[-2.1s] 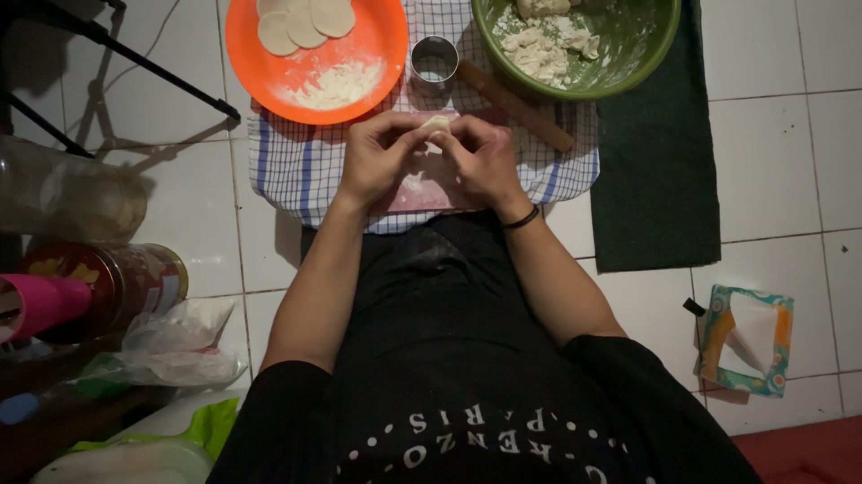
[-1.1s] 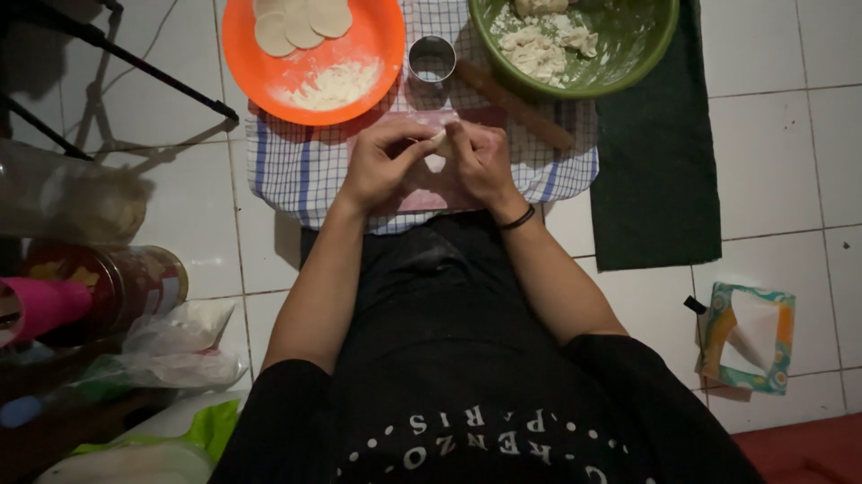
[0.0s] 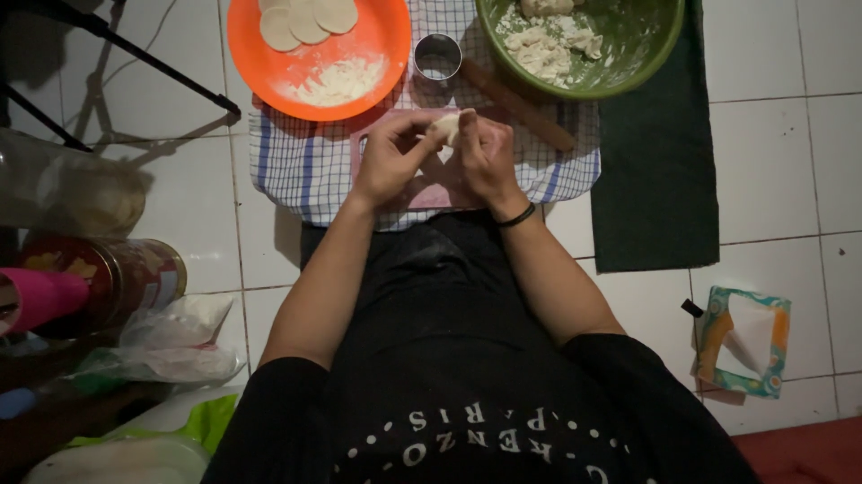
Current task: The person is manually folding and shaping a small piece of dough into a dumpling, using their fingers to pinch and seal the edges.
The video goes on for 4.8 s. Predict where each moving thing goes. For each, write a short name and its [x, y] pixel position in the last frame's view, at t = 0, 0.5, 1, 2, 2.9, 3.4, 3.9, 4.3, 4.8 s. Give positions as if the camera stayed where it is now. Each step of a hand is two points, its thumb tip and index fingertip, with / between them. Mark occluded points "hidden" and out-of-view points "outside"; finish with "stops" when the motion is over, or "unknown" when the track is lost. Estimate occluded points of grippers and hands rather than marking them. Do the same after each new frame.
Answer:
small piece of white dough: [447, 128] [444, 127] [432, 117] [442, 129] [439, 111] [435, 111] [440, 115] [440, 138] [442, 137]
left hand: [443, 132]/[445, 120] [441, 133]/[441, 119] [432, 121]/[429, 94] [445, 130]/[447, 112] [433, 121]/[428, 108] [428, 119]/[423, 108] [432, 121]/[428, 107] [444, 124]/[446, 113] [446, 132]/[443, 112]
right hand: [467, 109]/[458, 154] [461, 110]/[455, 153] [444, 123]/[458, 157] [449, 121]/[457, 161] [437, 121]/[445, 149] [438, 121]/[450, 150] [434, 130]/[446, 159] [447, 122]/[454, 153] [455, 117]/[455, 151]

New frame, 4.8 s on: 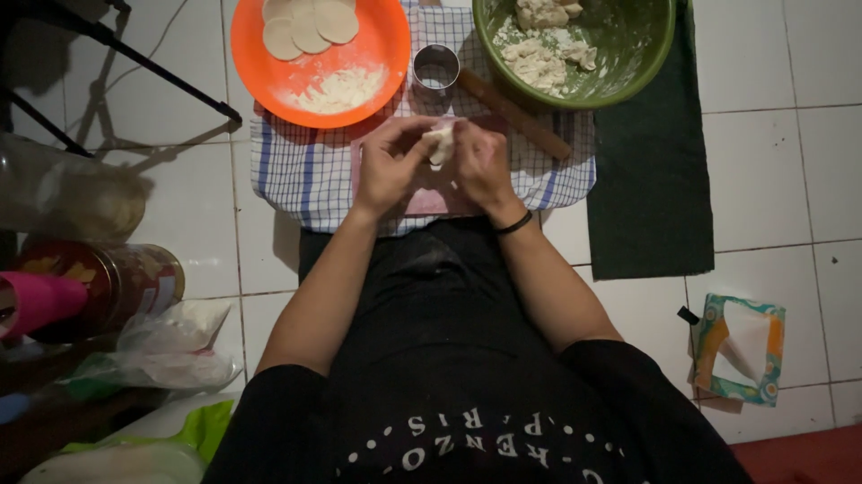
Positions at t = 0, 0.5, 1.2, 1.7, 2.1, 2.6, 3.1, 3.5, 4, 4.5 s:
small piece of white dough: [440, 141] [442, 133] [438, 129] [441, 130] [432, 128] [425, 122] [422, 124] [438, 123] [435, 130] [431, 121]
left hand: [444, 136]/[441, 117] [444, 143]/[441, 120] [434, 134]/[436, 118] [430, 133]/[431, 119] [431, 130]/[426, 117] [426, 126]/[420, 113] [422, 125]/[415, 119] [431, 128]/[427, 124] [436, 131]/[432, 127] [422, 124]/[418, 121]
right hand: [454, 121]/[453, 155] [450, 128]/[451, 157] [454, 121]/[455, 160] [433, 134]/[442, 151] [431, 135]/[439, 152] [438, 126]/[435, 140] [436, 134]/[433, 141] [440, 134]/[444, 123] [438, 140]/[441, 136] [432, 142]/[437, 133]

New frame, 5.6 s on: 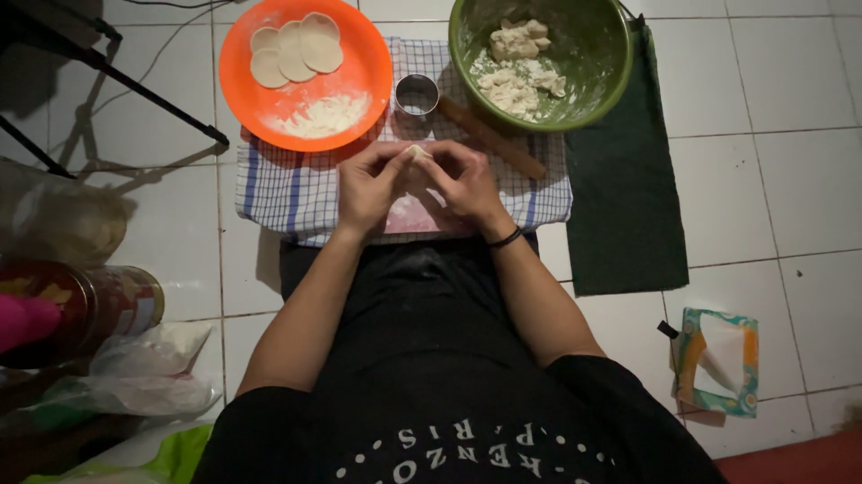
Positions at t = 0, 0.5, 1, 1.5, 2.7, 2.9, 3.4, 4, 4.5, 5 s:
left hand: [415, 149]/[414, 143] [407, 145]/[408, 140] [424, 156]/[421, 143] [422, 153]/[418, 147] [408, 147]/[406, 140] [409, 148]/[407, 142] [396, 141]/[393, 138] [403, 143]/[396, 139] [409, 144]/[402, 136] [418, 155]/[414, 143]
right hand: [419, 163]/[418, 155] [427, 156]/[424, 149] [421, 153]/[424, 132] [424, 154]/[423, 150] [399, 171]/[409, 141] [402, 167]/[411, 148] [400, 177]/[405, 137] [416, 160]/[423, 130] stops

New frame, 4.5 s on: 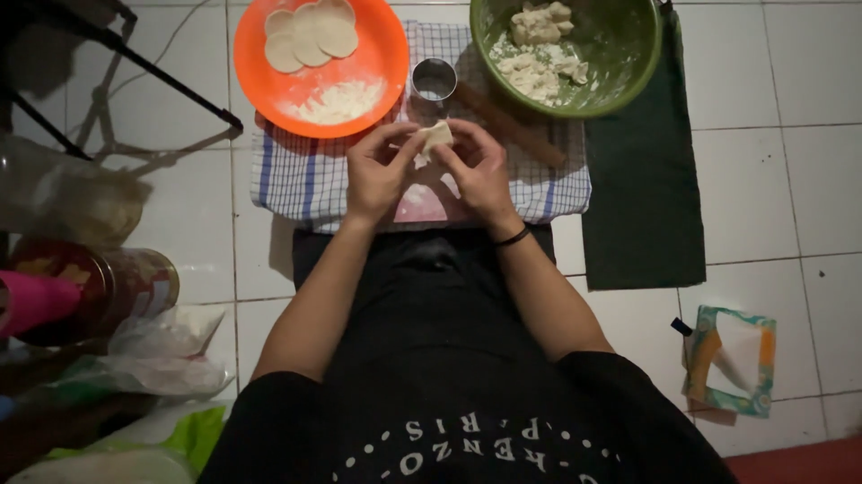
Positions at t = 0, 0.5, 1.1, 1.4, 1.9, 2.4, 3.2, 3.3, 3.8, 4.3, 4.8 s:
small piece of white dough: [436, 137] [444, 138] [431, 152] [418, 145] [419, 148] [428, 153] [425, 151] [423, 153] [428, 149] stops
left hand: [422, 134]/[415, 126] [431, 146]/[428, 134] [426, 142]/[425, 129] [409, 130]/[406, 125] [417, 141]/[415, 138] [427, 141]/[424, 128] [431, 146]/[426, 139] [431, 146]/[424, 140] [434, 144]/[430, 142] [430, 142]/[424, 140] [422, 140]/[422, 141]
right hand: [430, 151]/[440, 121] [428, 148]/[442, 122] [420, 160]/[426, 147] [423, 156]/[427, 147] [422, 162]/[425, 153] [415, 166]/[431, 186] [427, 154]/[426, 156] [427, 154]/[425, 153] [430, 158]/[434, 153] [423, 156]/[429, 146] [427, 154]/[427, 143]

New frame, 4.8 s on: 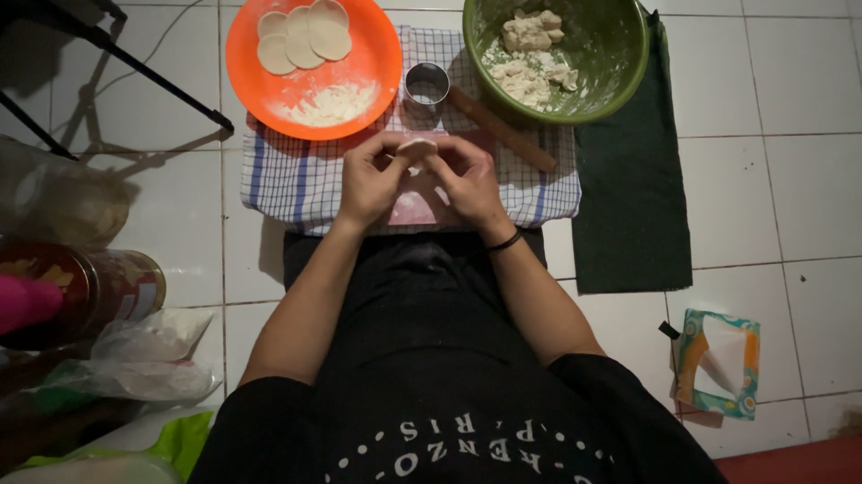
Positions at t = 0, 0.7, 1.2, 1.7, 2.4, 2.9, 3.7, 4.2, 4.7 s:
left hand: [416, 143]/[416, 143] [410, 145]/[418, 128] [424, 145]/[421, 125] [417, 141]/[412, 122] [419, 137]/[417, 126] [426, 147]/[423, 140] [426, 148]/[422, 131] [407, 140]/[402, 134] [425, 148]/[419, 147]
right hand: [421, 157]/[421, 146] [444, 143]/[435, 133] [430, 150]/[440, 130] [414, 164]/[424, 130] [438, 143]/[429, 133] [430, 153]/[428, 150] [426, 151]/[428, 143] [421, 157]/[425, 155] [421, 167]/[424, 157]

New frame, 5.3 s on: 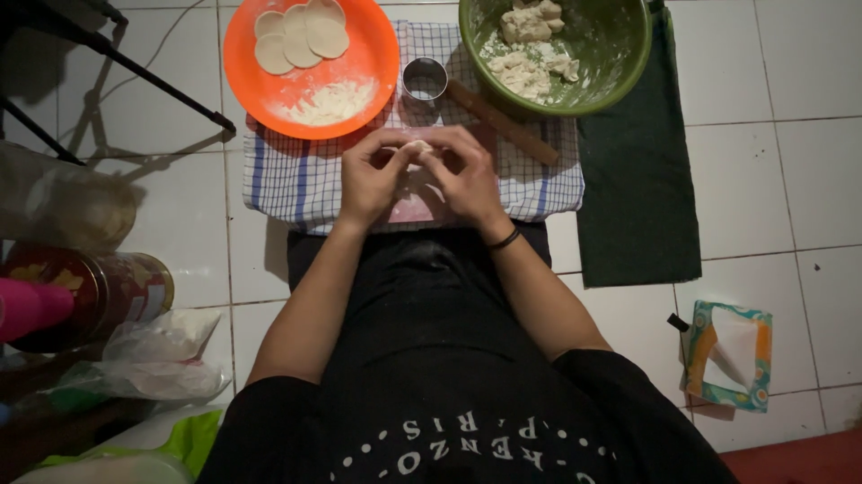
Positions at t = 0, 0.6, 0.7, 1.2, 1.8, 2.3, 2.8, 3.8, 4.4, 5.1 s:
left hand: [417, 143]/[415, 142] [415, 143]/[407, 131] [415, 141]/[408, 128] [405, 144]/[404, 133] [417, 142]/[409, 128] [402, 135]/[407, 130] [417, 138]/[410, 129] [398, 127]/[402, 119] [411, 132]/[411, 131] [426, 146]/[417, 127]
right hand: [414, 157]/[416, 139] [411, 157]/[420, 138] [414, 155]/[419, 144] [418, 153]/[417, 148] [415, 162]/[416, 162] [415, 159]/[421, 148] [424, 147]/[425, 142] [426, 147]/[432, 128] [418, 146]/[424, 136] [420, 148]/[419, 137]

